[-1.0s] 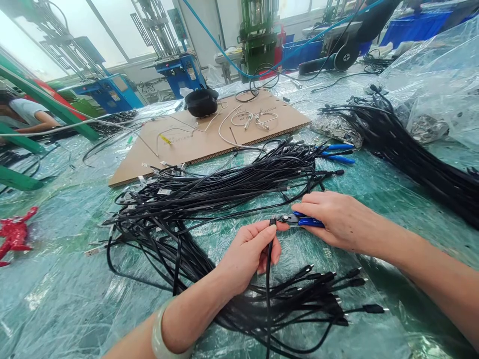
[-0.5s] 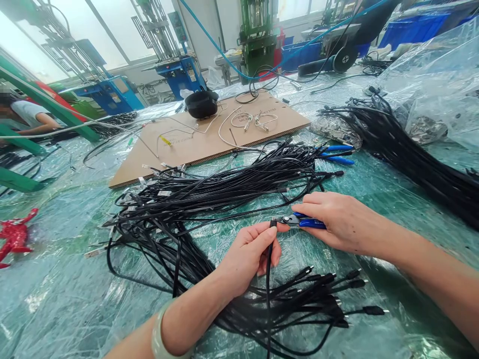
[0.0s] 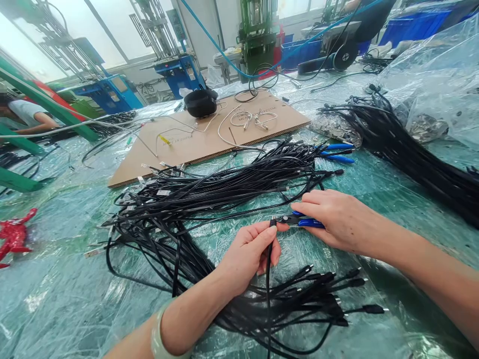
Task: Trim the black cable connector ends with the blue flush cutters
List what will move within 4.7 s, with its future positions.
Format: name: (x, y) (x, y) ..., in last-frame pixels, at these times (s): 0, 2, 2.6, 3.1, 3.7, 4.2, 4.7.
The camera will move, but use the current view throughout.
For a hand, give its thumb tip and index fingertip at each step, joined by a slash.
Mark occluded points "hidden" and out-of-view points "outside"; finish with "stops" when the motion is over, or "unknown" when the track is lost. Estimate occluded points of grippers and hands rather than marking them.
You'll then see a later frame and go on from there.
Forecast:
blue flush cutters: (301, 220) (298, 208) (310, 203) (318, 217) (313, 221) stops
black cable with connector: (268, 270) (273, 281) (269, 280) (268, 282) (271, 282) (274, 284) (276, 280)
left hand: (279, 226)/(293, 232) (292, 236)/(290, 236) (284, 231)/(289, 237) (281, 232)/(288, 240) (282, 234)/(291, 241) stops
right hand: (305, 224)/(298, 216) (288, 220)/(277, 215) (295, 217)/(292, 218) (311, 221)/(310, 220) (309, 224)/(303, 221) (310, 224)/(304, 221) (309, 223)/(300, 219)

